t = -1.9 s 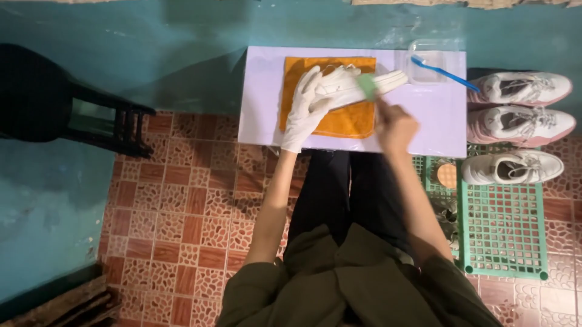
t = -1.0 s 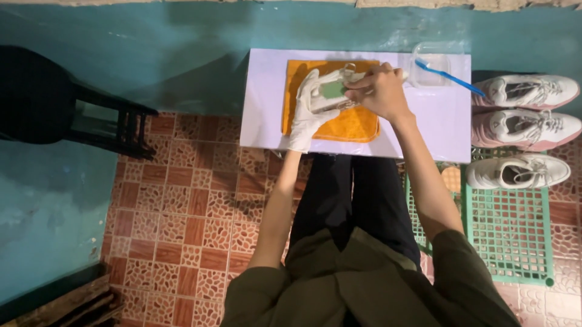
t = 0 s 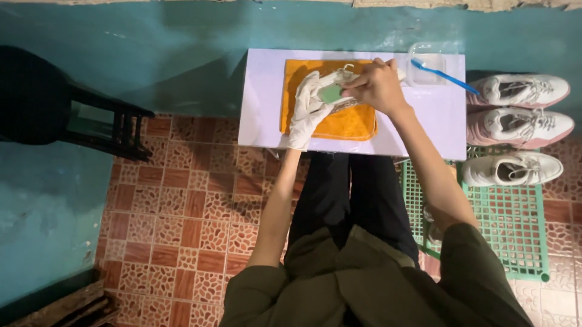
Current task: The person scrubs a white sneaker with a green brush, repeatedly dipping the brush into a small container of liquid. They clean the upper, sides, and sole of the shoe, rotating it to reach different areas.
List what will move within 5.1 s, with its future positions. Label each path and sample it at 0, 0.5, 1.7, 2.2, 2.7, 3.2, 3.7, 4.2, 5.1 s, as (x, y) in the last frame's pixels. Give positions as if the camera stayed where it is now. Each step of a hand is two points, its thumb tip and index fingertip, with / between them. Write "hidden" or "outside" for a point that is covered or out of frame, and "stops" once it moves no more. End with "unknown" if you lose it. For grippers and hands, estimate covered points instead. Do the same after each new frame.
green scrub brush: (337, 92) (346, 93) (360, 85) (361, 89) (365, 85) (364, 83) (366, 82) (370, 76) (400, 72)
right hand: (342, 97)/(344, 86) (349, 95)/(349, 80) (365, 85)/(366, 71) (366, 92)/(366, 75) (369, 88)/(369, 73) (368, 85)/(369, 70) (369, 83)/(371, 68) (372, 78)/(372, 67) (401, 78)/(404, 66)

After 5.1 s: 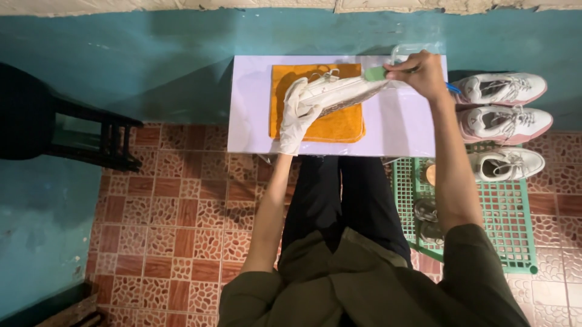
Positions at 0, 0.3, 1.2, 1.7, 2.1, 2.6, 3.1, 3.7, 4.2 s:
green scrub brush: (383, 72) (358, 80) (366, 76) (364, 75) (385, 69) (379, 71) (361, 82) (343, 91) (342, 93)
right hand: (384, 77)/(386, 66) (362, 83)/(361, 70) (367, 79)/(369, 69) (365, 77)/(367, 68) (388, 73)/(390, 62) (381, 75)/(383, 62) (365, 83)/(365, 71) (345, 89)/(347, 76) (348, 95)/(349, 88)

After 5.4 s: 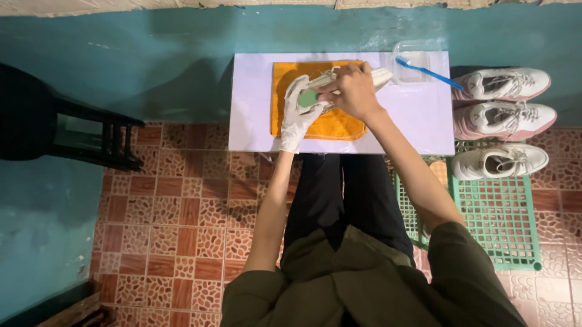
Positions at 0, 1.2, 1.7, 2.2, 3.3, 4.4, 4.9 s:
green scrub brush: (316, 95) (374, 77) (394, 68) (393, 68) (378, 71) (356, 75) (366, 73)
right hand: (318, 100)/(316, 86) (380, 81)/(381, 66) (395, 72)/(399, 59) (395, 71)/(399, 59) (380, 74)/(382, 65) (359, 77)/(356, 64) (369, 76)/(367, 59)

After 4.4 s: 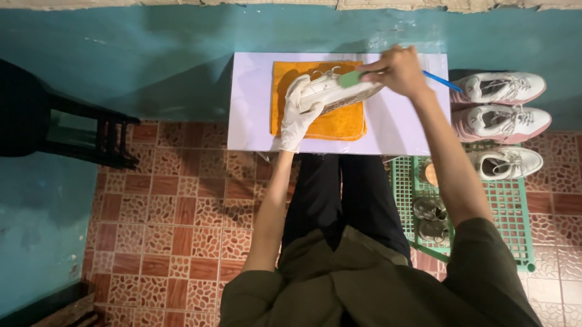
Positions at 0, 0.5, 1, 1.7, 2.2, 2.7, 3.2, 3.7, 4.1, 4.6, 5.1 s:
green scrub brush: (357, 77) (367, 75) (366, 74) (340, 84) (325, 86) (317, 91) (310, 98) (312, 100) (338, 88) (349, 85) (369, 76)
right hand: (360, 79)/(358, 66) (371, 78)/(369, 62) (369, 76)/(369, 61) (342, 88)/(343, 71) (327, 92)/(326, 77) (319, 98)/(318, 89) (315, 103)/(311, 96) (317, 103)/(314, 94) (339, 92)/(338, 76) (353, 89)/(354, 72) (372, 79)/(372, 65)

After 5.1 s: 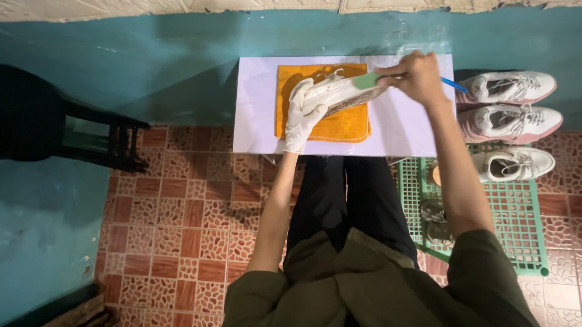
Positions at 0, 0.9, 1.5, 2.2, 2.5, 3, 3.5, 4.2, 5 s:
white sneaker: (340, 91) (347, 96) (350, 97) (338, 101) (340, 103) (340, 108) (338, 99) (338, 101) (357, 83)
green scrub brush: (374, 79) (390, 75) (386, 78) (356, 101) (358, 107) (378, 94) (376, 91) (304, 124) (340, 104)
orange cloth: (323, 104) (323, 104) (323, 104) (323, 104) (323, 104) (323, 104) (323, 104) (320, 102) (280, 96)
left hand: (324, 105)/(314, 81) (327, 108)/(313, 85) (338, 95)/(328, 91) (328, 101)/(319, 94) (331, 112)/(335, 97) (333, 129)/(341, 97) (330, 119)/(335, 99) (279, 91)/(275, 87) (241, 78)/(243, 80)
right hand: (377, 83)/(377, 68) (407, 94)/(422, 59) (402, 98)/(406, 68) (371, 118)/(362, 102) (369, 128)/(364, 109) (385, 114)/(382, 97) (383, 109)/(381, 93) (311, 133)/(310, 118) (356, 107)/(351, 100)

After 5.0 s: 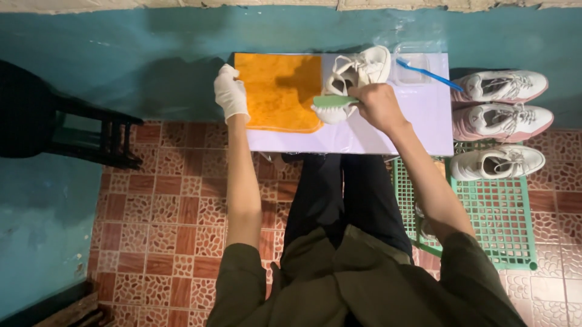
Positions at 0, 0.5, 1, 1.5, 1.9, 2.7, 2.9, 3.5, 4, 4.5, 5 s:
white sneaker: (356, 80) (357, 90) (340, 87) (330, 90) (332, 86) (331, 92) stops
green scrub brush: (338, 102) (343, 121) (322, 124) (324, 110) (379, 76) (362, 75) (354, 76) (339, 88) (345, 80) (359, 73) (368, 70)
orange cloth: (277, 92) (274, 90) (266, 81) stops
left hand: (238, 73)/(239, 75) (314, 125)/(311, 115) (266, 83)/(261, 83) (282, 84)/(284, 82) (326, 106)/(311, 81) (319, 102)/(309, 89) (316, 92)/(305, 85) stops
right hand: (354, 105)/(350, 97) (365, 112)/(356, 113) (339, 115)/(337, 117) (328, 122)/(328, 107) (381, 93)/(381, 83) (376, 92)/(368, 77) (361, 97)/(355, 80) (356, 107)/(345, 92) (357, 102)/(347, 88) (370, 93)/(360, 79) (375, 90)/(367, 78)

